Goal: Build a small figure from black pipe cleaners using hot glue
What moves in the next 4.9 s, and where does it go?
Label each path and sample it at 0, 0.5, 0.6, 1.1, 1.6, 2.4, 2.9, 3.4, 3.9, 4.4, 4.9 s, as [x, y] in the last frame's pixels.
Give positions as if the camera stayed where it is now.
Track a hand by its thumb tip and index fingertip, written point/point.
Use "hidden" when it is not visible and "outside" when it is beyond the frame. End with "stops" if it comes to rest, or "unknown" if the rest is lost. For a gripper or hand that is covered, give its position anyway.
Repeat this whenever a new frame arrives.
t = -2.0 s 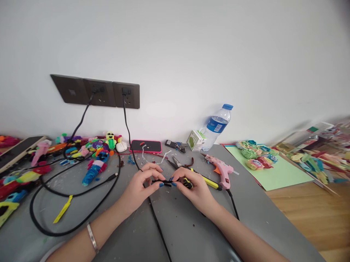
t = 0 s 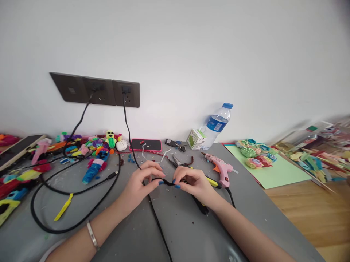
bent black pipe cleaner: [168, 183] [166, 181] [166, 182] [167, 185] [167, 186] [167, 185] [166, 185] [168, 188] [169, 195] [169, 184] [168, 184]
left hand: [159, 179]/[164, 179] [163, 179]/[164, 182] [164, 181]/[164, 183] [166, 184]/[163, 186] [166, 183]/[163, 187] [165, 185]/[164, 188] [166, 183]/[162, 187] [170, 191]/[166, 195] [171, 200]/[167, 204] [168, 186]/[168, 187] [165, 186]/[166, 186]
right hand: [174, 183]/[175, 186] [172, 188]/[170, 195] [172, 189]/[169, 195] [171, 193]/[168, 200] [172, 193]/[169, 200] [171, 194]/[168, 199] [175, 189]/[175, 195] [173, 186]/[174, 190] [170, 193]/[171, 192] [172, 179]/[172, 183] [170, 180]/[171, 183]

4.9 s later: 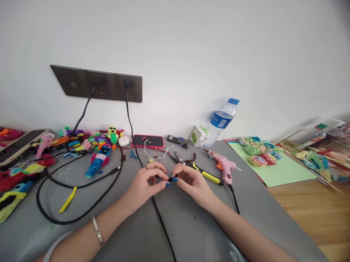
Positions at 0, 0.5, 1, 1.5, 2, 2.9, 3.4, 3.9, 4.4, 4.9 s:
bent black pipe cleaner: [170, 180] [171, 180] [170, 181] [171, 180] [166, 170] [160, 162] stops
pink hot glue gun: [224, 162] [224, 162] [224, 162] [224, 162] [224, 163] [230, 150] [199, 154] [193, 157] stops
left hand: [167, 182]/[168, 182] [166, 182]/[169, 183] [165, 180]/[168, 181] [165, 182]/[168, 183] [161, 173]/[162, 175] [156, 165]/[155, 169] [155, 165]/[156, 167] [157, 166]/[157, 168] stops
right hand: [173, 176]/[173, 179] [172, 179]/[173, 181] [171, 179]/[174, 182] [173, 176]/[174, 179] [214, 157]/[222, 171] [229, 157]/[232, 165] [201, 166]/[197, 172] [192, 170]/[189, 175] [190, 170]/[197, 178] [191, 168]/[193, 175]

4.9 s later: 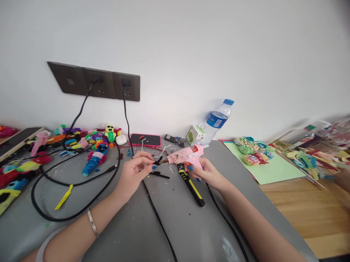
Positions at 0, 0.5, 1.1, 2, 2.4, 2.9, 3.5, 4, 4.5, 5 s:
bent black pipe cleaner: [157, 162] [158, 162] [158, 162] [156, 161] [157, 160] [156, 161] [163, 169] [156, 162] [154, 157] [154, 159]
pink hot glue gun: [188, 155] [187, 155] [187, 155] [187, 155] [211, 141] [226, 159] [223, 161] stops
left hand: [155, 165]/[154, 167] [154, 165]/[154, 167] [155, 165]/[154, 167] [153, 164]/[152, 166] [153, 163]/[153, 164] [153, 163]/[153, 163] [158, 170]/[160, 172] [151, 163]/[153, 164] [147, 159]/[149, 160] [148, 160]/[151, 161]
right hand: [186, 166]/[189, 173] [187, 166]/[192, 174] [187, 166]/[191, 174] [188, 165]/[192, 174] [210, 149]/[201, 157] [220, 157]/[226, 174] [234, 150]/[247, 164] [172, 144]/[170, 151] [160, 151]/[160, 156] [158, 155]/[161, 159]

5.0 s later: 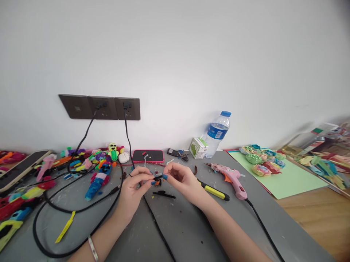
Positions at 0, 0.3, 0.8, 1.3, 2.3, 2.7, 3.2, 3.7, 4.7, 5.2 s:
left hand: [152, 180]/[155, 180] [152, 179]/[155, 180] [153, 178]/[154, 181] [154, 179]/[155, 181] [155, 180]/[155, 183] [153, 181]/[155, 185] [153, 182]/[155, 186] [153, 182]/[154, 189] [152, 186]/[153, 193] [152, 186]/[151, 192]
right hand: [161, 174]/[165, 178] [161, 176]/[165, 180] [161, 178]/[164, 182] [163, 179]/[165, 184] [164, 182]/[166, 184] [166, 183]/[167, 186] [168, 184]/[167, 187] [169, 187]/[167, 187] [169, 187]/[168, 188] [168, 188]/[167, 189]

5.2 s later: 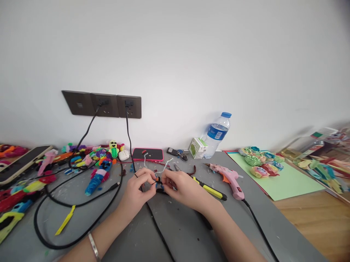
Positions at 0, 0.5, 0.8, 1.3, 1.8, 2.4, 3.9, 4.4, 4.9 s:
left hand: [151, 183]/[150, 189] [151, 182]/[149, 189] [151, 181]/[149, 188] [151, 179]/[153, 184] [152, 179]/[157, 182] [153, 179]/[157, 184] [154, 178]/[158, 182] [152, 178]/[156, 183] [151, 177]/[154, 183]
right hand: [167, 185]/[165, 187] [166, 186]/[164, 187] [165, 186]/[163, 188] [168, 181]/[164, 183] [165, 182]/[165, 183] [161, 184]/[161, 180] [165, 180]/[160, 180] [167, 180]/[166, 182] [161, 180]/[162, 182]

